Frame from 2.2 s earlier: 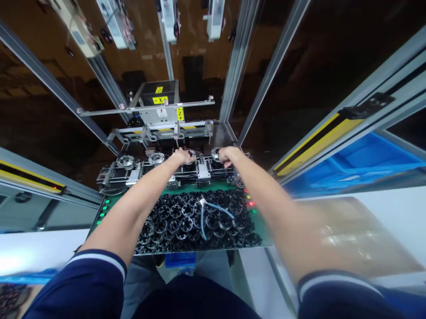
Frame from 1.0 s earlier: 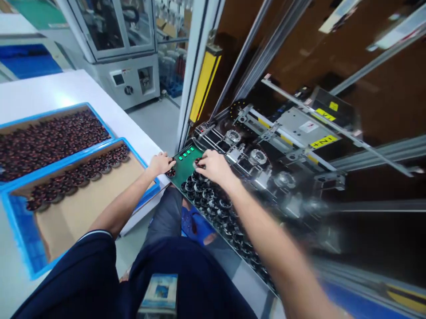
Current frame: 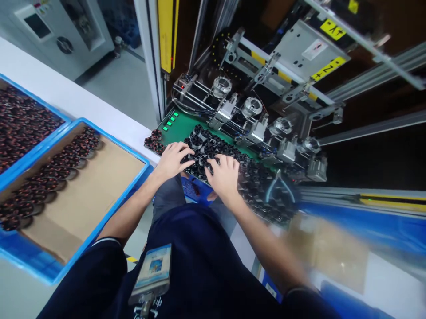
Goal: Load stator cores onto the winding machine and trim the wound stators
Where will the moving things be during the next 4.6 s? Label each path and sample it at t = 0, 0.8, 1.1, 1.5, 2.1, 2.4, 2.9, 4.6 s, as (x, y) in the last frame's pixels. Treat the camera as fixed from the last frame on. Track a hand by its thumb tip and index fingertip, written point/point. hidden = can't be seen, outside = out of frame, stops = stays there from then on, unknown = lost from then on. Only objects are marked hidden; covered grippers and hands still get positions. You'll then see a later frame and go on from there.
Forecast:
steel stator core with black insulator: (187, 159) (233, 100) (231, 105) (260, 101) (325, 165) (318, 174) (301, 158) (199, 165)
steel stator core with black insulator: (212, 166) (280, 131) (268, 128) (292, 131) (366, 184) (353, 194) (325, 170) hidden
left hand: (192, 159)/(192, 153) (238, 113)/(232, 92) (236, 113)/(232, 97) (263, 114)/(255, 92) (345, 169)/(307, 147) (343, 183)/(313, 163) (308, 164)/(298, 145) (198, 167)/(193, 157)
right hand: (206, 167)/(207, 161) (269, 135)/(278, 124) (261, 127)/(269, 121) (288, 129)/(293, 120) (401, 197)/(357, 151) (378, 208)/(345, 171) (335, 174)/(316, 149) unknown

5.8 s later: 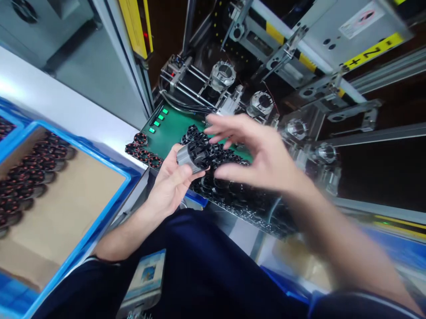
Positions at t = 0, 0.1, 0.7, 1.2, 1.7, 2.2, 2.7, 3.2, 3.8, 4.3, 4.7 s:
steel stator core with black insulator: (193, 157) (193, 155) (229, 66) (222, 76) (226, 68) stops
steel stator core with black insulator: hidden hidden hidden hidden (186, 155) (210, 151) (280, 135) (325, 156) outside (413, 257) (309, 136)
steel stator core with black insulator: hidden hidden hidden hidden (206, 161) (247, 169) (323, 164) (369, 184) outside outside (359, 169)
left hand: (190, 164)/(189, 157) (191, 159)/(191, 151) (139, 167)/(147, 167) (157, 167)/(157, 160) (192, 158)/(191, 155) (221, 163)/(212, 139) (285, 144)/(285, 126) (328, 174)/(324, 144) outside/(389, 250) outside/(398, 237) (323, 141)/(313, 125)
right hand: (217, 160)/(210, 115) (197, 174)/(188, 137) (220, 75)/(226, 59) (212, 89)/(225, 60) (198, 159)/(204, 156) (246, 181)/(249, 177) (318, 164)/(324, 155) (376, 189)/(364, 167) outside outside/(405, 228) (346, 172)/(358, 156)

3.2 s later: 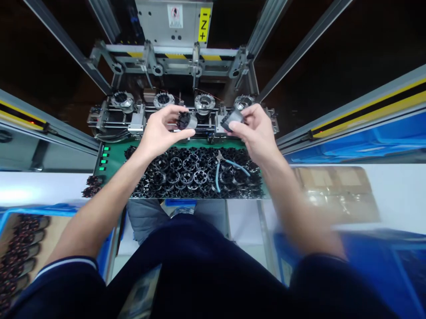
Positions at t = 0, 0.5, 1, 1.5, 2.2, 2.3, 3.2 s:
steel stator core with black insulator: (187, 121) (194, 150) (207, 144) (179, 112) (170, 142) (162, 170) (146, 214)
steel stator core with black insulator: (232, 121) (229, 204) (225, 174) (231, 112) (231, 117) (234, 120) (248, 98)
left hand: (194, 132)/(185, 113) (178, 178)/(175, 170) (195, 180)/(199, 155) (184, 111)/(180, 103) (182, 136)/(178, 121) (170, 160)/(167, 145) (152, 210)/(147, 199)
right hand: (226, 123)/(229, 109) (244, 217)/(227, 155) (239, 183)/(214, 145) (224, 120)/(229, 102) (234, 126)/(229, 105) (237, 131)/(226, 112) (243, 104)/(243, 92)

